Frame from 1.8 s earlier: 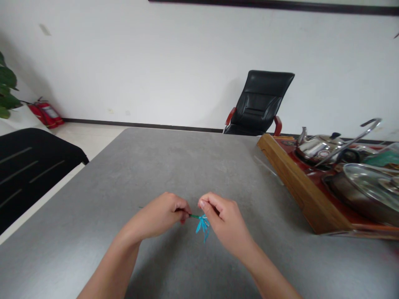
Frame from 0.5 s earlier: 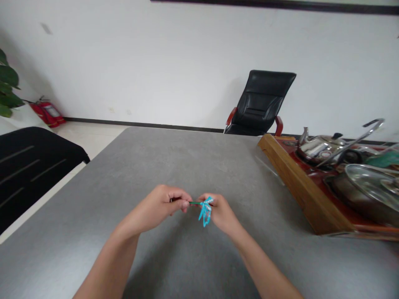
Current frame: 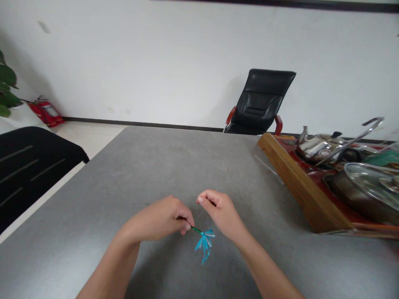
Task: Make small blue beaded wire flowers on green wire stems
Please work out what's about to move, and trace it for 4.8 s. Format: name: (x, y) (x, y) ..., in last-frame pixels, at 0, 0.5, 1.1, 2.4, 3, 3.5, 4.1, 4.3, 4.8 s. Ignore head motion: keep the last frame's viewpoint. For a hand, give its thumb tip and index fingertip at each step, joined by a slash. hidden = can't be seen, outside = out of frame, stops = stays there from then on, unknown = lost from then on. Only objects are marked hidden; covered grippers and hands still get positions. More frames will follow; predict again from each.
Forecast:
blue beaded flower on green stem: (203, 238) (200, 196) (195, 181) (197, 224) (194, 183) (203, 201) (196, 232) (195, 225) (195, 180)
thin green wrapping thread: hidden hidden hidden (221, 247) (218, 253) (212, 238) (213, 243) (211, 250) (209, 240)
left hand: (184, 225)/(188, 237) (184, 199)/(190, 206) (182, 187)/(183, 195) (179, 219)/(183, 228) (183, 189)/(182, 195) (189, 203)/(187, 209) (177, 224)/(180, 235) (177, 218)/(179, 228) (183, 188)/(183, 194)
right hand: (200, 198)/(199, 207) (200, 207)/(194, 214) (198, 206)/(194, 212) (198, 206)/(196, 213) (197, 212)/(198, 223) (197, 209)/(201, 217) (197, 207)/(196, 216) stops

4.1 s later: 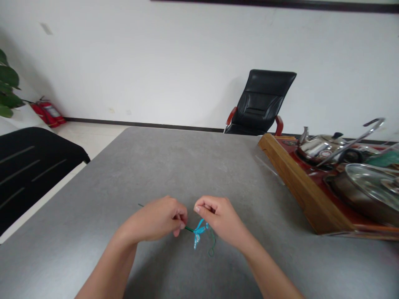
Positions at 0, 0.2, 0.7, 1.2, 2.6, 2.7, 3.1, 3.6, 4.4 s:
blue beaded flower on green stem: (196, 233) (196, 226) (195, 181) (197, 184) (197, 192) (197, 190) (187, 173) (204, 187) (203, 203)
thin green wrapping thread: (213, 243) (211, 251) (210, 241) (208, 232) hidden hidden hidden (271, 283) hidden
left hand: (178, 224)/(181, 235) (178, 219)/(179, 229) (184, 188)/(184, 195) (188, 190)/(184, 198) (184, 198)/(186, 205) (185, 197)/(187, 204) (180, 183)/(177, 191) (191, 196)/(190, 204) (195, 212)/(196, 211)
right hand: (197, 208)/(196, 217) (197, 210)/(195, 219) (199, 210)/(195, 218) (199, 204)/(198, 213) (195, 218)/(194, 229) (194, 218)/(193, 229) (234, 235)/(231, 245) (276, 270)/(271, 230) (199, 208)/(199, 209)

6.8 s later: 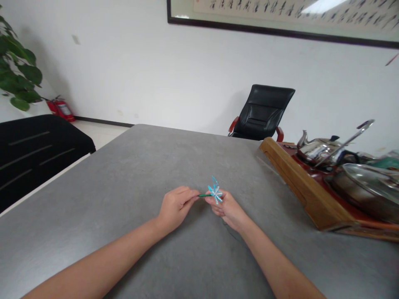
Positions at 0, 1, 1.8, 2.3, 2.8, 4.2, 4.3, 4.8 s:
blue beaded flower on green stem: (213, 194) (220, 214) (207, 185) (217, 202) (221, 218) (216, 199) (219, 207) (221, 219)
thin green wrapping thread: (229, 231) hidden hidden hidden (210, 206) hidden hidden (210, 206)
left hand: (198, 198)/(201, 199) (200, 205)/(205, 208) (191, 192)/(195, 192) (196, 200)/(202, 201) (199, 208)/(205, 210) (195, 200)/(200, 200) (197, 204)/(202, 204) (200, 210)/(205, 211)
right hand: (204, 199)/(207, 199) (211, 196)/(214, 200) (205, 202)/(201, 206) (204, 198)/(206, 203) (211, 195)/(212, 199) (205, 202)/(208, 207) (206, 202)/(209, 207) (210, 199)/(213, 202)

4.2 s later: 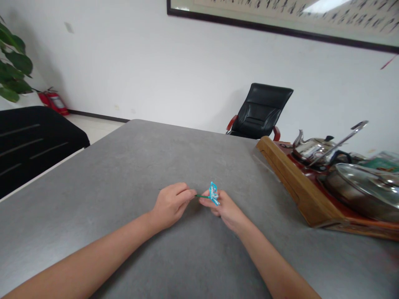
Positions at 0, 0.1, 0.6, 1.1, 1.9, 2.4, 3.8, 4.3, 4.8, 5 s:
blue beaded flower on green stem: (212, 195) (214, 203) (216, 215) (206, 200) (210, 191) (216, 215) (208, 187) (216, 213) (214, 213) (213, 210)
thin green wrapping thread: hidden hidden (206, 203) hidden hidden (246, 246) hidden (238, 236) hidden hidden
left hand: (191, 197)/(196, 196) (193, 200)/(198, 201) (195, 206)/(201, 207) (192, 198)/(197, 198) (190, 194)/(194, 194) (195, 207)/(200, 209) (189, 191)/(193, 191) (195, 204)/(200, 208) (196, 206)/(200, 207) (194, 203)/(198, 204)
right hand: (200, 199)/(204, 203) (202, 198)/(205, 203) (206, 195)/(208, 198) (205, 195)/(204, 200) (199, 200)/(202, 204) (206, 197)/(208, 202) (199, 198)/(199, 205) (203, 197)/(205, 203) (207, 195)/(209, 200) (208, 197)/(207, 203)

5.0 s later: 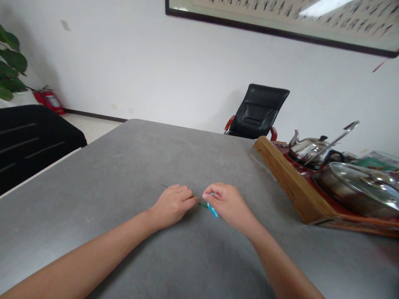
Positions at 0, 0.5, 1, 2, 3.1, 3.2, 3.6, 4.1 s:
blue beaded flower on green stem: (211, 208) (204, 184) (210, 196) (202, 199) (213, 209) (214, 212) (212, 211) (205, 186)
left hand: (192, 201)/(196, 202) (186, 190)/(189, 189) (190, 196)/(194, 197) (190, 198)/(195, 198) (194, 203)/(198, 205) (194, 204)/(198, 207) (194, 204)/(197, 206) (188, 193)/(192, 193)
right hand: (205, 196)/(204, 201) (196, 201)/(195, 208) (197, 199)/(200, 202) (203, 194)/(202, 200) (202, 193)/(204, 198) (204, 193)/(205, 197) (205, 189)/(207, 195) (200, 196)/(200, 202)

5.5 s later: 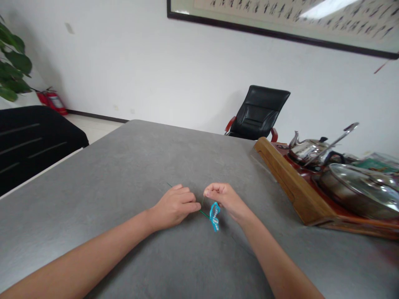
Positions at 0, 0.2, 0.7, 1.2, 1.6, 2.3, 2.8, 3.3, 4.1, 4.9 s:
blue beaded flower on green stem: (213, 216) (210, 208) (202, 184) (202, 182) (211, 204) (206, 205) (204, 184) (202, 184) (209, 194) (210, 210)
thin green wrapping thread: (203, 202) hidden hidden hidden (229, 232) hidden hidden hidden hidden hidden
left hand: (194, 205)/(198, 208) (193, 201)/(195, 202) (185, 189)/(190, 190) (187, 187)/(190, 189) (192, 198)/(197, 201) (192, 200)/(194, 202) (188, 191)/(194, 190) (190, 191)/(191, 193) (193, 197)/(194, 200) (196, 207)/(193, 209)
right hand: (204, 193)/(205, 197) (203, 191)/(204, 197) (197, 199)/(195, 205) (197, 196)/(199, 201) (202, 192)/(203, 198) (202, 193)/(201, 200) (198, 199)/(195, 203) (195, 200)/(193, 207) (196, 199)/(199, 203) (201, 193)/(202, 199)

